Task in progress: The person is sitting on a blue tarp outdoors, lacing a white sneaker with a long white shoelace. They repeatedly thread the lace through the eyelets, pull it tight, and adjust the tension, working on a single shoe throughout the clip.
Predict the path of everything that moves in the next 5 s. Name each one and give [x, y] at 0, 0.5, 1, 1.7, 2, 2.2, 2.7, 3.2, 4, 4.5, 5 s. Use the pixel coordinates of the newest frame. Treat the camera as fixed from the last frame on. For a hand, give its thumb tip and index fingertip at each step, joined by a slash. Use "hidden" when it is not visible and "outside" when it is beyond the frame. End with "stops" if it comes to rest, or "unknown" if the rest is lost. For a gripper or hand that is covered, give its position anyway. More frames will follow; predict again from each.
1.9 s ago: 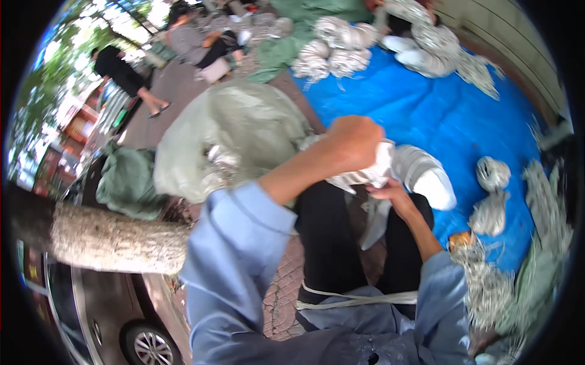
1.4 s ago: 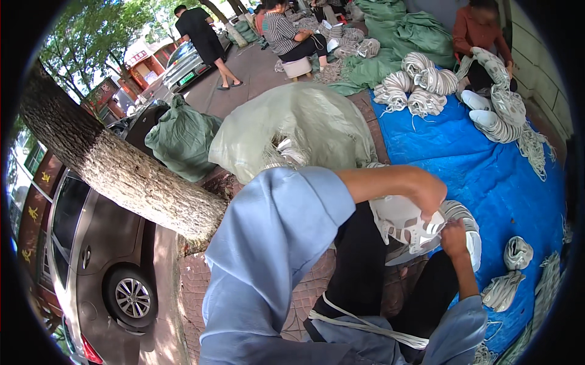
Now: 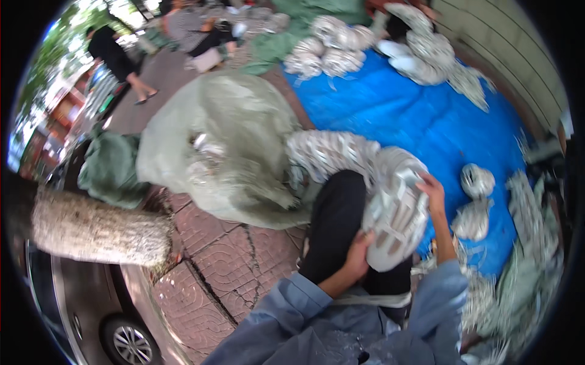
white and beige sneaker upper: [396, 217] [387, 237] [388, 234] [397, 228] [397, 228] [397, 228] [397, 228] [397, 228] [397, 228] [393, 224] [388, 225]
long white shoelace: hidden hidden hidden [380, 286] [393, 282] [402, 270] [399, 247] [389, 221] [399, 240] [432, 236] [389, 242]
left hand: [373, 231]/[377, 224] [367, 249]/[372, 243] [361, 284]/[360, 280] [362, 287]/[360, 293] [381, 284]/[379, 287] [354, 280]/[350, 288] [337, 227]/[333, 234] [357, 190]/[356, 201] [411, 230]/[417, 234] [383, 273]/[396, 261] [380, 276]/[392, 263]
right hand: [420, 186]/[419, 177] [393, 197]/[399, 188] [400, 200]/[407, 187] [398, 288]/[401, 281] [399, 289]/[399, 287] [466, 260]/[463, 264] [513, 280]/[511, 281] [488, 274]/[492, 263] [407, 252]/[403, 246] [461, 234]/[462, 233] [397, 242]/[398, 241]

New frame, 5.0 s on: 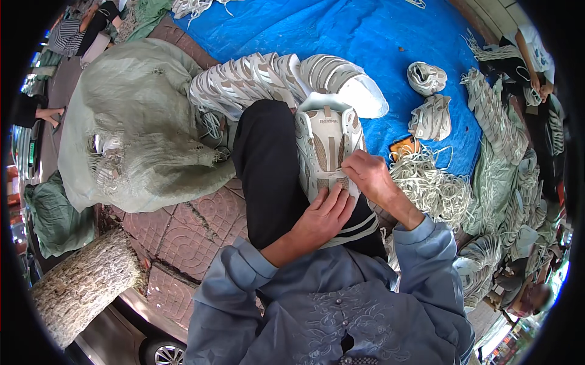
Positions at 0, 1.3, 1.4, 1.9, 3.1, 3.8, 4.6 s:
left hand: [340, 217]/[349, 199] [344, 216]/[351, 198] [341, 217]/[349, 199] [339, 216]/[352, 199] [339, 215]/[354, 199] [318, 177]/[320, 172] [314, 170]/[313, 169]
right hand: [347, 171]/[348, 170] [342, 163]/[344, 161] [341, 173]/[341, 172] [344, 170]/[346, 170] [345, 167]/[344, 165] [334, 169]/[331, 162] [328, 167]/[330, 162]

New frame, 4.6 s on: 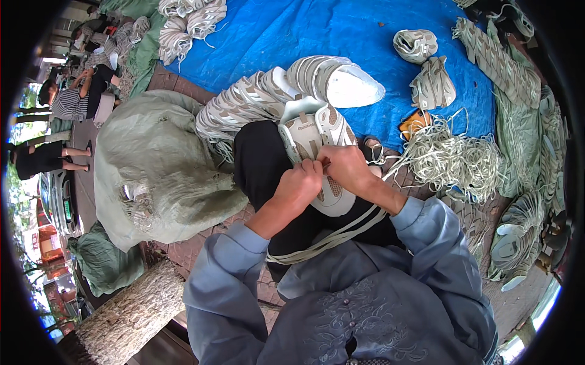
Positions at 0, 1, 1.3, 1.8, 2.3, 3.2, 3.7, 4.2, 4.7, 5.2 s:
long white shoelace: [324, 167] [319, 174] [326, 170] [311, 169] [330, 162] hidden hidden [302, 195] [315, 168] [315, 171]
left hand: [311, 173]/[310, 173] [315, 169]/[310, 174] [324, 166]/[322, 166] [280, 160]/[283, 160] [63, 291]/[61, 292] unknown
right hand: [324, 168]/[325, 162] [334, 166]/[327, 150] [333, 166]/[326, 148] [338, 168]/[329, 149] [448, 124]/[448, 126] unknown

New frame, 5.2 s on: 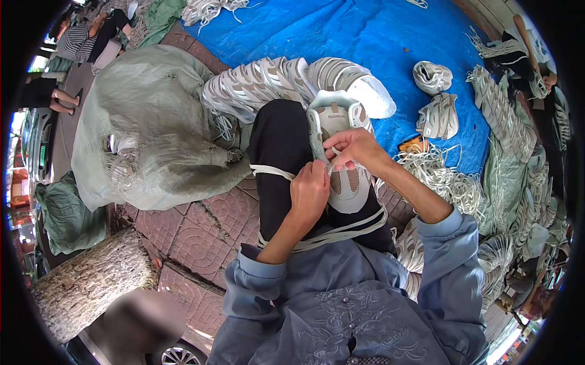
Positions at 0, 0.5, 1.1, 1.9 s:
left hand: [324, 170]/[321, 171] [319, 173]/[319, 173] [326, 169]/[325, 153] [308, 179]/[312, 162]
right hand: [336, 162]/[327, 148] [331, 164]/[321, 153] [339, 154]/[336, 149] [327, 162]/[322, 163]

